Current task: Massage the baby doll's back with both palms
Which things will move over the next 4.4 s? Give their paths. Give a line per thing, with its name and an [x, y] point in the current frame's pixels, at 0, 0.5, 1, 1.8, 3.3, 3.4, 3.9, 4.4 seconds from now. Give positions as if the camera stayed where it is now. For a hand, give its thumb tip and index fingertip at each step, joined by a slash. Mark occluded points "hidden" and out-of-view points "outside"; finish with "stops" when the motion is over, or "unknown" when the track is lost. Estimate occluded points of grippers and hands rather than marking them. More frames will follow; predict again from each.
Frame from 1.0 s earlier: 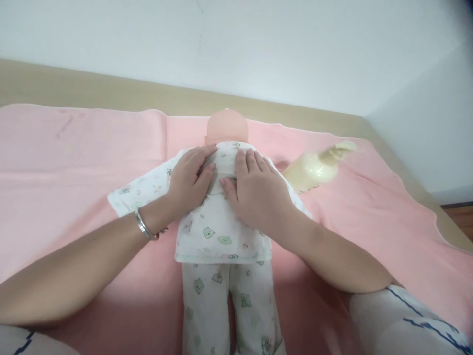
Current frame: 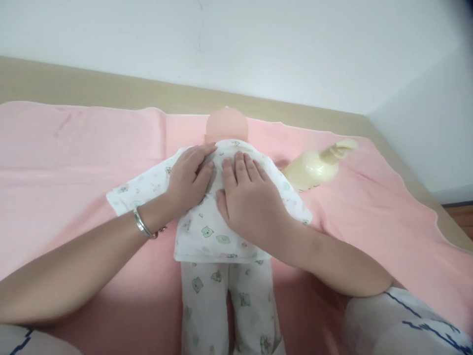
right hand: [220, 188]/[227, 158] [229, 158]/[248, 140] [230, 160]/[242, 154] [230, 173]/[239, 160] [228, 167]/[236, 144] [228, 167]/[236, 144] [229, 170]/[235, 151] [227, 172]/[234, 150]

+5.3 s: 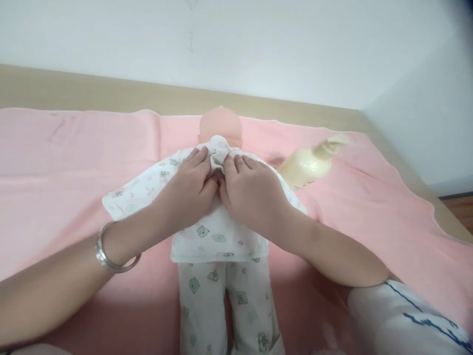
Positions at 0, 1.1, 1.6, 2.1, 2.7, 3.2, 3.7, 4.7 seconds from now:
left hand: [215, 174]/[218, 186] [215, 169]/[213, 150] stops

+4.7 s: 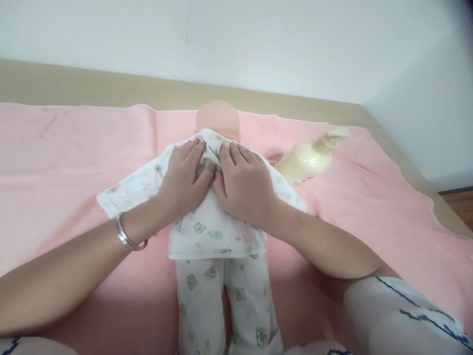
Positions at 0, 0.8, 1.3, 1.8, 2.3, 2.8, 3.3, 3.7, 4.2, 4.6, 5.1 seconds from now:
right hand: [217, 171]/[222, 146] [217, 171]/[222, 146] [218, 171]/[222, 146] [217, 171]/[222, 146] [217, 171]/[222, 146] [218, 165]/[218, 137] [219, 165]/[217, 140] [219, 166]/[217, 140] [218, 167]/[220, 140] [219, 179]/[228, 152] [221, 166]/[230, 143]

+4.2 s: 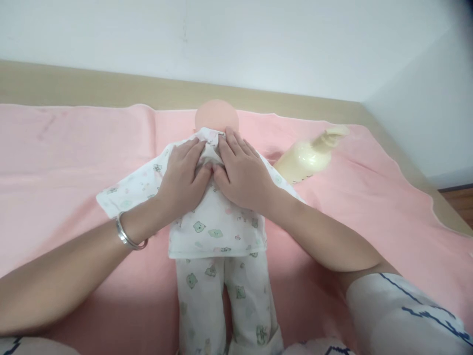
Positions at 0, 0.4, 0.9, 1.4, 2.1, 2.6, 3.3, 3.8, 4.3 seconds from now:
right hand: [218, 166]/[220, 140] [219, 178]/[227, 152] [221, 165]/[229, 143] [219, 166]/[228, 144] [218, 171]/[224, 154] [216, 168]/[222, 141] [217, 172]/[224, 156] [219, 162]/[233, 145] [219, 175]/[221, 149]

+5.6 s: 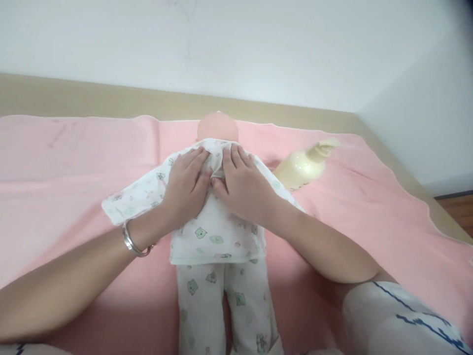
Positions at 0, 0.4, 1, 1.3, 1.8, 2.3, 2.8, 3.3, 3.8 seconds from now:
baby doll in white printed pajamas: [218, 226] [218, 226] [218, 226] [218, 226] [218, 226] [218, 232] [213, 229] [210, 229] [217, 237]
left hand: [208, 169]/[212, 154] [205, 168]/[216, 154] [202, 168]/[211, 155] [204, 168]/[213, 156] [203, 168]/[212, 156] [204, 173]/[211, 162] [198, 174]/[203, 162] [192, 176]/[196, 161] [226, 155]/[230, 143]
right hand: [215, 179]/[224, 150] [226, 171]/[218, 126] [219, 179]/[210, 153] [226, 175]/[215, 142] [217, 181]/[206, 159] [217, 182]/[204, 167] [217, 183]/[204, 167] [217, 182]/[204, 166] [315, 167]/[285, 115]

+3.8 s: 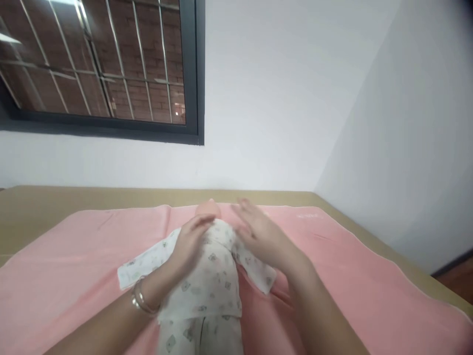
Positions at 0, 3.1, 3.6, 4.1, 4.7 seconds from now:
right hand: [239, 225]/[230, 206] [163, 317]/[171, 254] unknown

